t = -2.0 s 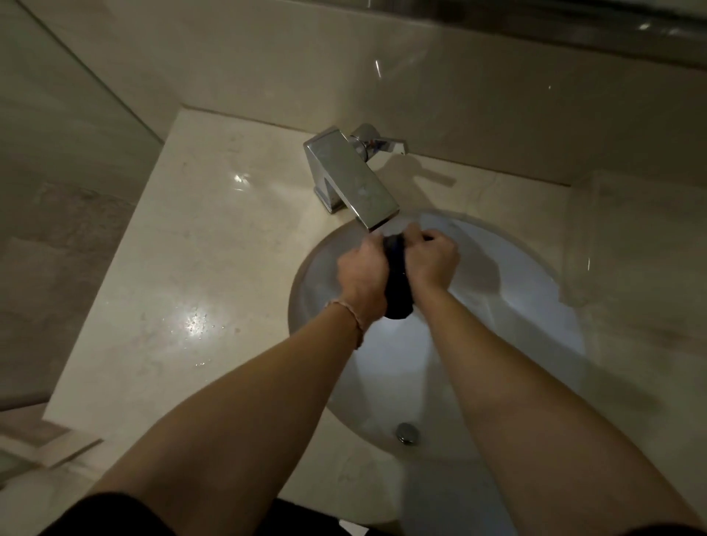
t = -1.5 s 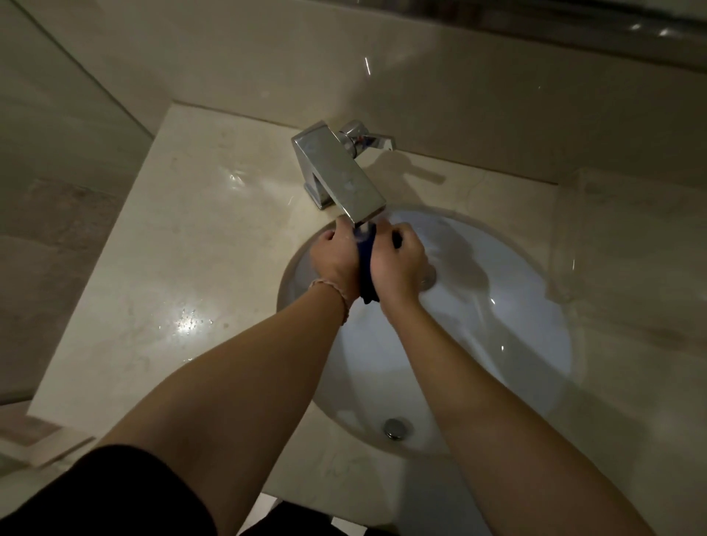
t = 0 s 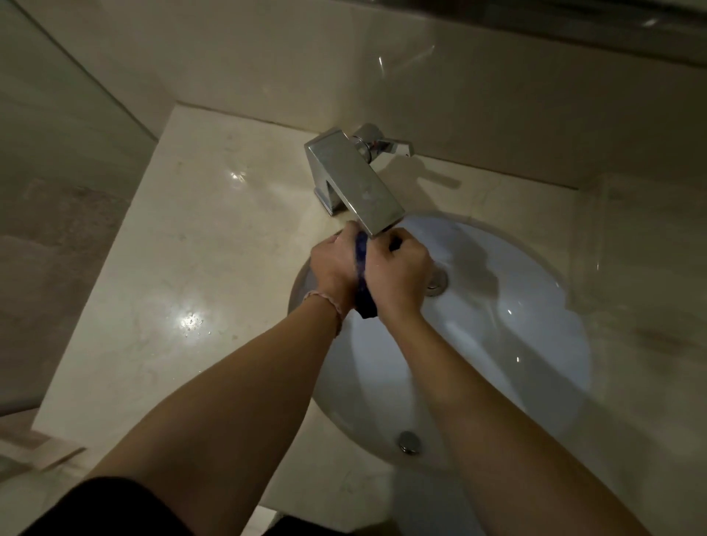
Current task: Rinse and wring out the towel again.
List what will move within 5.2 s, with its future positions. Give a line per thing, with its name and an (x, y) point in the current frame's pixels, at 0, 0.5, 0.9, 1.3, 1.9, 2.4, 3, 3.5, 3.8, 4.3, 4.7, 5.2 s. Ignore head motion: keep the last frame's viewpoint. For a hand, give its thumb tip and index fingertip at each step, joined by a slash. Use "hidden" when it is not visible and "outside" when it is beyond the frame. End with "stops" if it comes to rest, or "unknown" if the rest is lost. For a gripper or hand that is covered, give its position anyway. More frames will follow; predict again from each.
dark blue towel: (362, 276) (366, 280) (374, 281) (390, 281) (372, 281) (384, 283) (364, 273) (370, 278) (383, 295) (392, 285) (392, 283) (398, 310)
left hand: (355, 224)/(364, 240) (355, 229)/(362, 249) (353, 227)/(364, 243) (373, 241)/(383, 250) (358, 221)/(367, 238) (357, 233)/(371, 244) (353, 224)/(365, 233) (356, 227)/(367, 239) (369, 244)/(395, 266) (385, 237)/(381, 238) (346, 241)/(353, 256) (367, 239)/(392, 253)
right hand: (381, 237)/(374, 254) (386, 236)/(375, 260) (386, 230)/(378, 243) (412, 223)/(400, 243) (384, 230)/(376, 240) (402, 231)/(392, 250) (367, 234)/(367, 248) (383, 239)/(375, 261) (401, 252)/(386, 276) (391, 227)/(381, 244) (438, 210)/(417, 223) (399, 231)/(385, 257)

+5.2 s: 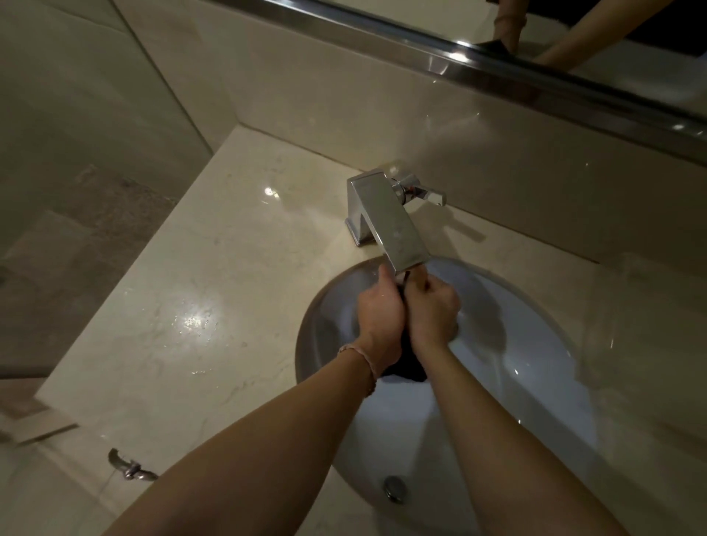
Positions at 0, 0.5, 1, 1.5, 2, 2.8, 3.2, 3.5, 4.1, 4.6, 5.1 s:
dark blue towel: (407, 348) (410, 336) (404, 330) (393, 319) (392, 334) (403, 347) (388, 349) (387, 348) (380, 327) (391, 321) (397, 325)
left hand: (388, 274)/(410, 291) (394, 278)/(408, 286) (391, 267)/(406, 296) (342, 266)/(386, 289) (368, 261)/(397, 283) (393, 272)/(409, 294) (365, 261)/(389, 283) (367, 249)/(388, 277) (363, 254)/(376, 268) (356, 252)/(373, 274) (381, 259)/(390, 285)
right hand: (419, 272)/(402, 295) (408, 272)/(398, 290) (422, 263)/(408, 288) (427, 257)/(397, 271) (414, 271)/(395, 282) (418, 267)/(403, 289) (399, 274)/(385, 294) (401, 271)/(383, 293) (393, 276)/(376, 293) (413, 268)/(385, 282) (431, 260)/(416, 264)

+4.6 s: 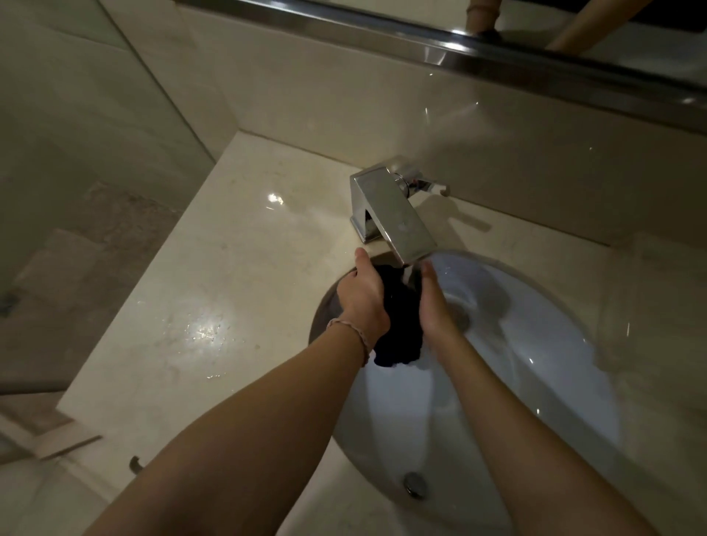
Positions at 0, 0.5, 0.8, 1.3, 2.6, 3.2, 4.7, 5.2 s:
dark blue towel: (401, 316) (407, 320) (407, 318) (392, 312) (392, 309) (409, 323) (488, 394) (467, 421)
left hand: (362, 249)/(381, 270) (388, 255)/(399, 281) (395, 255)/(417, 285) (378, 259)/(391, 279) (383, 256)/(388, 271) (403, 259)/(412, 269) (485, 350)/(478, 356) (492, 364)/(481, 379)
right hand: (420, 262)/(393, 278) (438, 252)/(423, 257) (435, 252)/(414, 268) (402, 273)/(385, 283) (407, 262)/(394, 279) (423, 269)/(412, 285) (519, 347)/(469, 352) (491, 375)/(489, 377)

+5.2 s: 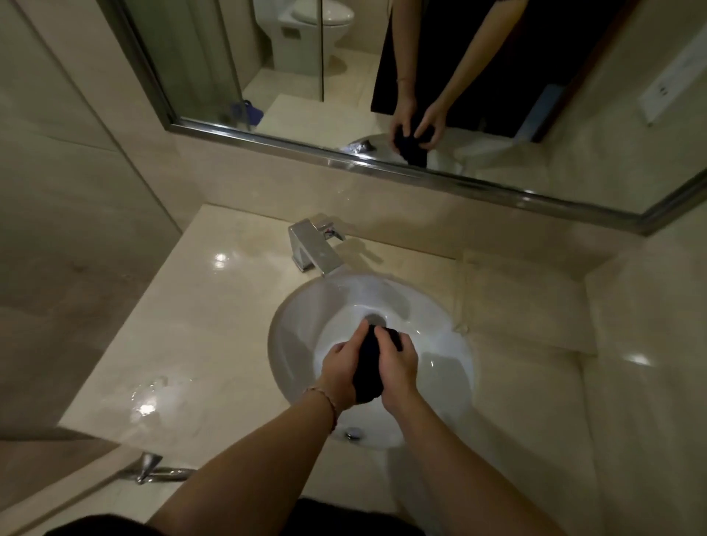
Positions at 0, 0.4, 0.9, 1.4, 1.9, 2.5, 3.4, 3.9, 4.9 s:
dark blue towel: (370, 362) (392, 347) (376, 329) (368, 255) (399, 272) (389, 346) (360, 357) (376, 306) (392, 337)
left hand: (376, 322)/(381, 343) (394, 313)/(390, 326) (343, 305)/(346, 322) (343, 262)/(360, 271) (360, 247)/(392, 268) (386, 284)/(372, 323) (378, 252)/(384, 274) (338, 283)/(377, 305) (410, 295)/(407, 303)
right hand: (377, 329)/(378, 333) (393, 306)/(378, 322) (406, 274)/(414, 286) (380, 172)/(390, 197) (451, 173)/(446, 204) (451, 301)/(449, 316) (404, 257)/(362, 289) (424, 248)/(389, 285) (428, 271)/(377, 297)

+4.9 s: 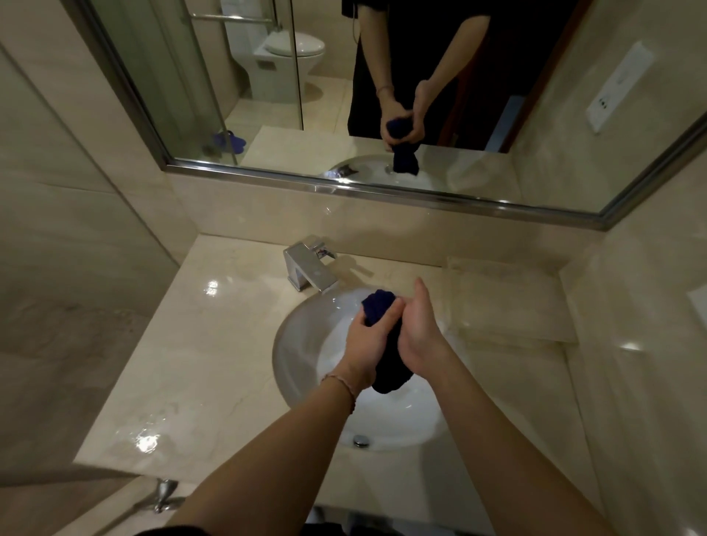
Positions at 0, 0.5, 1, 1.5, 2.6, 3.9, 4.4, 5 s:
dark blue towel: (388, 343) (379, 338) (394, 337) (403, 339) (405, 336) (393, 326) (399, 334) (393, 337)
left hand: (401, 303)/(398, 311) (383, 308)/(374, 314) (388, 298)/(396, 321) (417, 314)/(398, 313) (412, 301)/(409, 322) (397, 298)/(401, 307) (395, 294)/(391, 312) (401, 313)/(388, 316)
right hand: (414, 280)/(371, 307) (393, 326)/(389, 338) (411, 309)/(429, 322) (433, 326)/(392, 338) (428, 313)/(410, 324) (401, 300)/(403, 307) (399, 316)/(386, 323) (404, 312)/(379, 324)

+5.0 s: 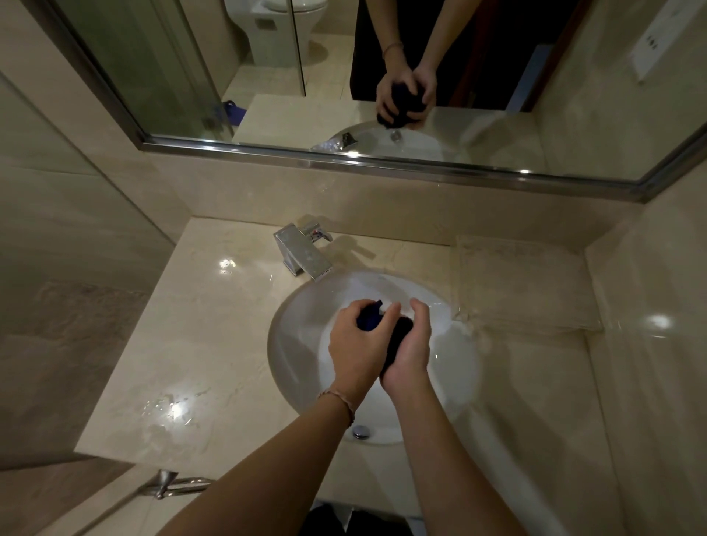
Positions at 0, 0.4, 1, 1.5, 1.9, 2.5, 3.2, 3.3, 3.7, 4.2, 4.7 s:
dark blue towel: (390, 330) (391, 352) (387, 324) (385, 338) (404, 334) (384, 344) (391, 318) (392, 319) (387, 345) (402, 326) (409, 335)
left hand: (397, 305)/(385, 306) (397, 321)/(388, 324) (387, 295)/(388, 307) (397, 307)/(394, 320) (415, 286)/(401, 305) (374, 307)/(369, 314) (399, 289)/(399, 303) (404, 297)/(401, 307) (392, 333)/(397, 338) (399, 307)/(392, 302) (431, 332)/(416, 322)
right hand: (401, 303)/(376, 315) (398, 313)/(362, 329) (389, 303)/(386, 313) (394, 314)/(398, 330) (409, 320)/(432, 294) (393, 339)/(373, 335) (400, 306)/(405, 304) (401, 309)/(406, 311) (394, 332)/(401, 340) (417, 321)/(422, 310) (427, 314)/(396, 324)

